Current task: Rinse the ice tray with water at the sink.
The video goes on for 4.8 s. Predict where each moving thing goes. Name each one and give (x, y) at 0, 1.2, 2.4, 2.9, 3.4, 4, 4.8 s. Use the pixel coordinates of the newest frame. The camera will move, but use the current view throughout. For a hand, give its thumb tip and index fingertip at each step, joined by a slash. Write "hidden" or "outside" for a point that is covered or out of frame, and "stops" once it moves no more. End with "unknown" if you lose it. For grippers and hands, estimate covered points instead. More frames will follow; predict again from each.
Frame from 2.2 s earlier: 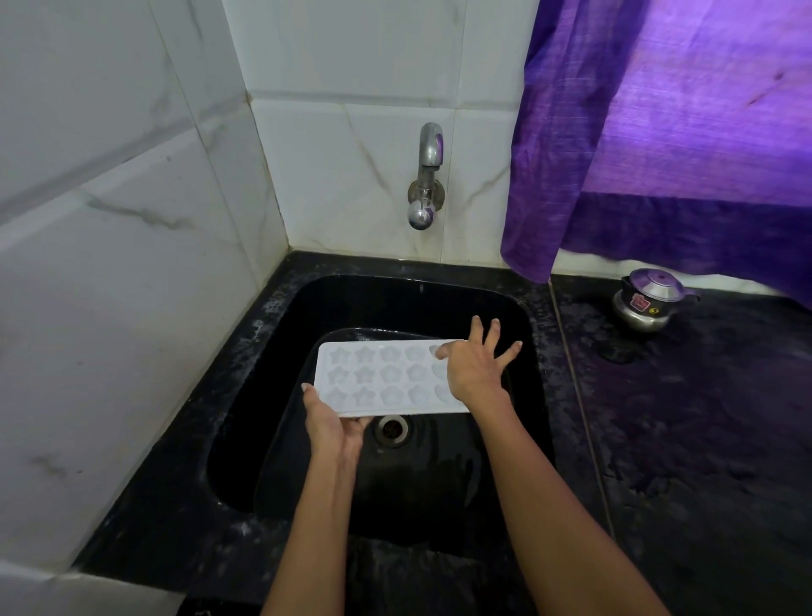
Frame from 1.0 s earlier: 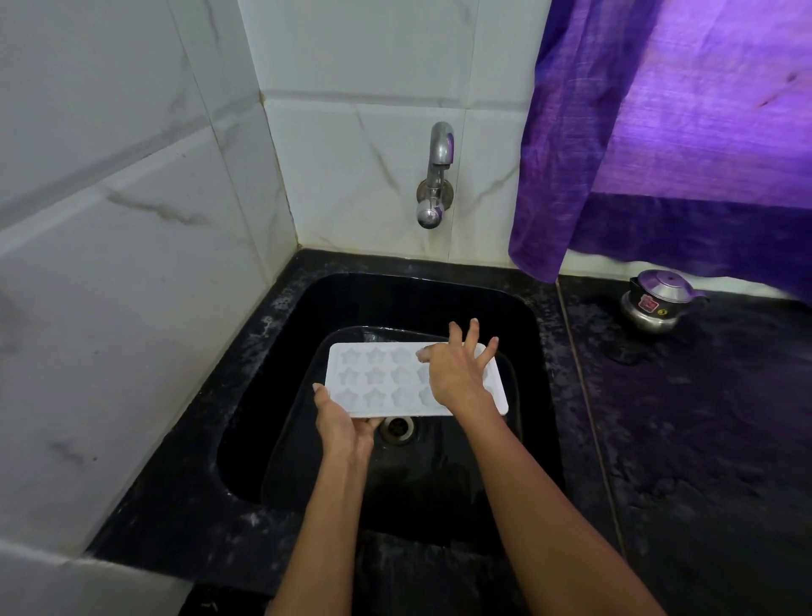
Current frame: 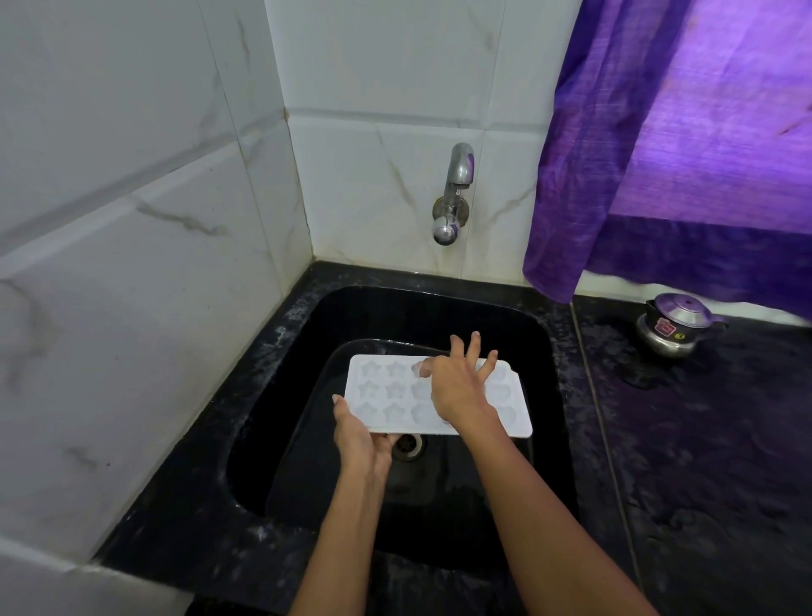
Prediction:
white ice tray: (435, 395) (439, 395) (442, 397) (440, 398) (424, 395) (406, 389) (404, 390)
left hand: (340, 392)/(379, 387) (343, 391)/(380, 385) (347, 391)/(384, 387) (347, 392)/(384, 387) (328, 393)/(369, 384) (310, 396)/(345, 382) (308, 396)/(344, 383)
right hand: (455, 396)/(419, 362) (431, 392)/(400, 361) (406, 382)/(376, 361) (404, 383)/(376, 366) (460, 373)/(424, 344) (493, 402)/(463, 387) (487, 398)/(460, 371)

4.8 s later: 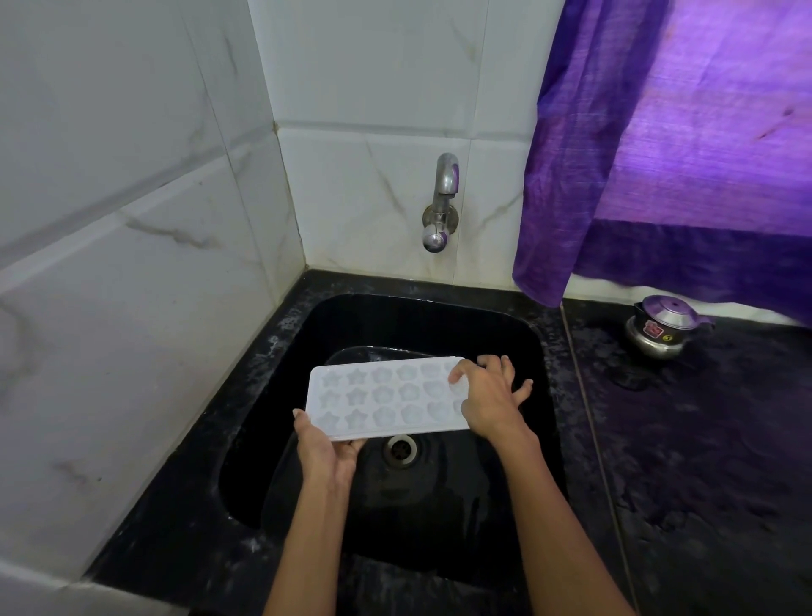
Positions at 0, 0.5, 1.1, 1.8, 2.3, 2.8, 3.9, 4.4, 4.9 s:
white ice tray: (396, 398) (400, 397) (399, 402) (403, 402) (407, 400) (412, 399) (421, 400) stops
left hand: (300, 405)/(336, 392) (303, 403)/(341, 389) (302, 410)/(339, 396) (306, 409)/(343, 394) (312, 406)/(350, 392) (317, 403)/(355, 392) (325, 402)/(365, 392) stops
right hand: (478, 404)/(451, 377) (475, 412)/(434, 382) (478, 421)/(432, 383) (457, 416)/(421, 387) (455, 424)/(415, 388) (449, 416)/(416, 380) (437, 418)/(407, 380) (403, 407)/(376, 388) (405, 408)/(379, 389)

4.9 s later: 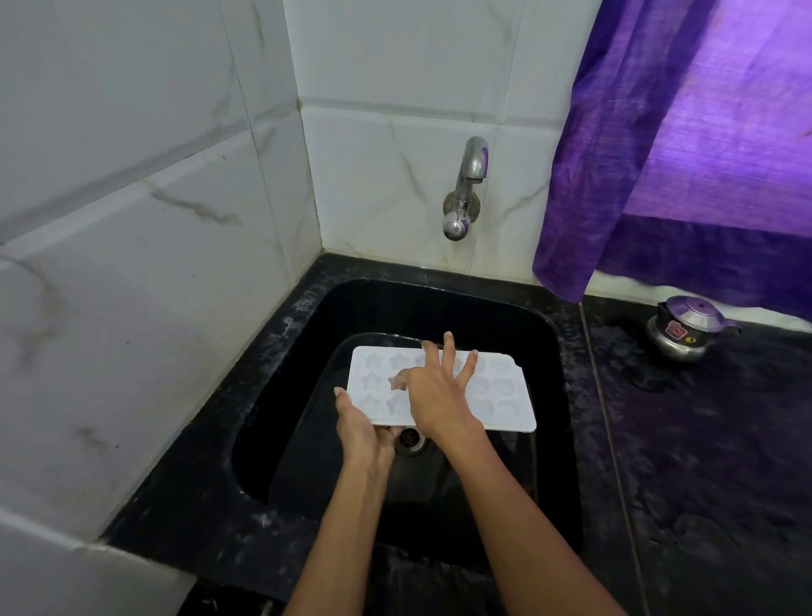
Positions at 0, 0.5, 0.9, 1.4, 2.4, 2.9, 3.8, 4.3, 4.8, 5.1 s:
white ice tray: (439, 387) (440, 385) (440, 388) (441, 388) (401, 370) (402, 368) (407, 367) (410, 370) stops
left hand: (343, 383)/(383, 378) (346, 381)/(384, 377) (346, 384)/(382, 381) (347, 383)/(382, 382) (309, 377)/(343, 363) (310, 375)/(344, 362) (315, 374)/(349, 359) stops
right hand: (419, 395)/(394, 374) (402, 388)/(377, 369) (383, 391)/(368, 377) (382, 392)/(367, 373) (500, 398)/(475, 375) (482, 385)/(470, 377) (487, 399)/(455, 376) (489, 403)/(456, 387) (476, 395)/(441, 376) (466, 405)/(427, 385)

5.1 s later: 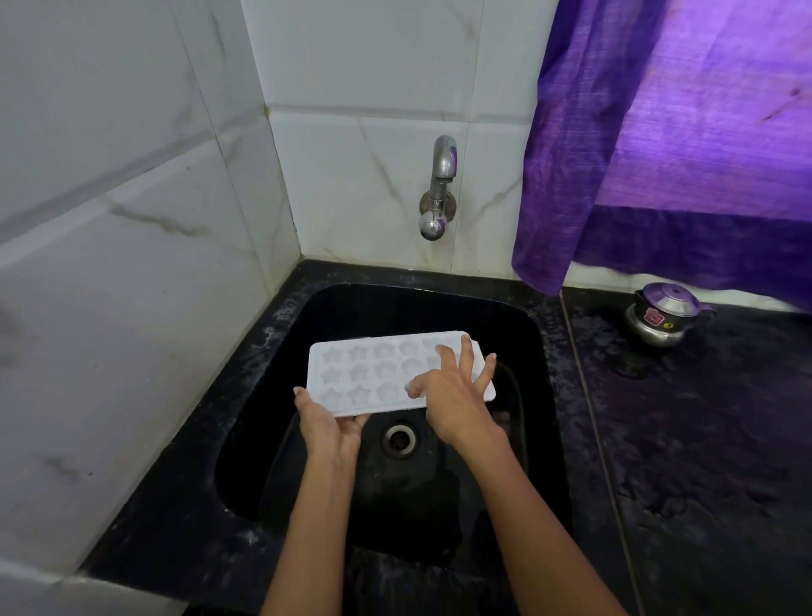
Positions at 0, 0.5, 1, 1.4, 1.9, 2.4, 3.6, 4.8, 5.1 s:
white ice tray: (398, 372) (403, 373) (409, 373) (414, 373) (416, 373) (419, 372) (423, 373) (416, 376) (420, 382)
left hand: (302, 384)/(335, 370) (305, 384)/(339, 369) (310, 383)/(347, 369) (316, 381)/(352, 368) (317, 382)/(353, 368) (322, 378)/(360, 367) (326, 379)/(370, 373) (316, 384)/(357, 371) (320, 388)/(361, 373)
right hand: (450, 405)/(411, 388) (453, 408)/(415, 384) (440, 404)/(404, 382) (432, 408)/(398, 392) (427, 407)/(400, 393) (419, 405)/(378, 383) (383, 409)/(358, 385) (399, 393)/(364, 348) (483, 353)/(507, 354)

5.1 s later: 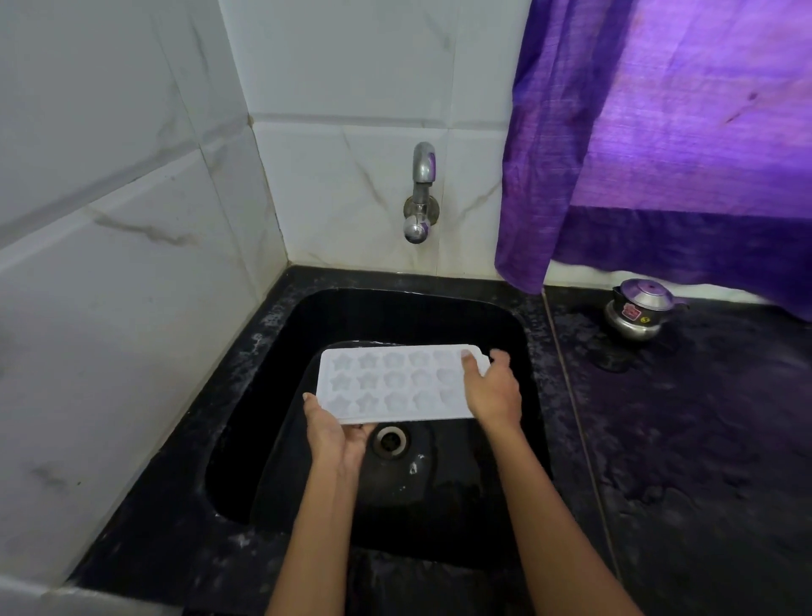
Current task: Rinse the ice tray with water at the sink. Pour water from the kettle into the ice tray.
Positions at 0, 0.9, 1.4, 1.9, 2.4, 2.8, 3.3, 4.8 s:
white ice tray: (407, 382) (474, 405) (464, 401) (444, 387) (447, 392) (451, 400) (462, 422) (707, 453)
left hand: (309, 391)/(349, 375) (388, 441)/(391, 445) (411, 443)/(414, 446) (419, 440)/(425, 444) (420, 436)/(430, 439) (420, 439)/(432, 443) (408, 461)/(413, 464) (616, 455)/(598, 448)
right hand: (468, 351)/(492, 352) (526, 381)/(518, 385) (490, 375)/(496, 353) (457, 396)/(458, 351) (459, 417)/(458, 373) (463, 418)/(461, 377) (479, 435)/(478, 394) (789, 453)/(780, 451)

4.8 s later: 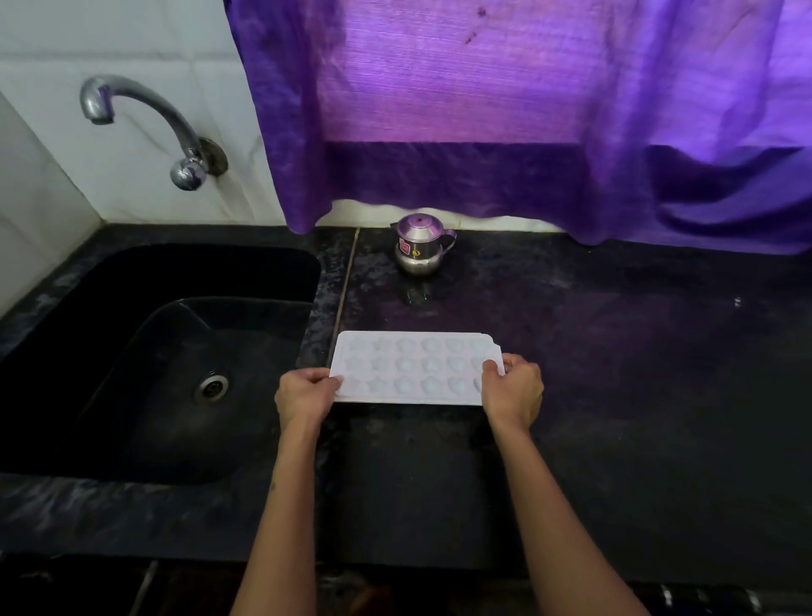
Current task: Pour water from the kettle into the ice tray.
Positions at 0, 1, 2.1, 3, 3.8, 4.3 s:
small steel kettle: (420, 244) (421, 244) (473, 257) (538, 349) stops
left hand: (338, 376)/(331, 373) (406, 254)/(402, 256) (445, 280)/(449, 247) (526, 393)/(529, 358) (530, 388)/(534, 357) (529, 388)/(536, 357)
right hand: (492, 361)/(496, 360) (455, 219)/(464, 227) (501, 228)/(504, 250) (546, 315)/(561, 326) (544, 308)/(557, 313) (545, 309)/(558, 315)

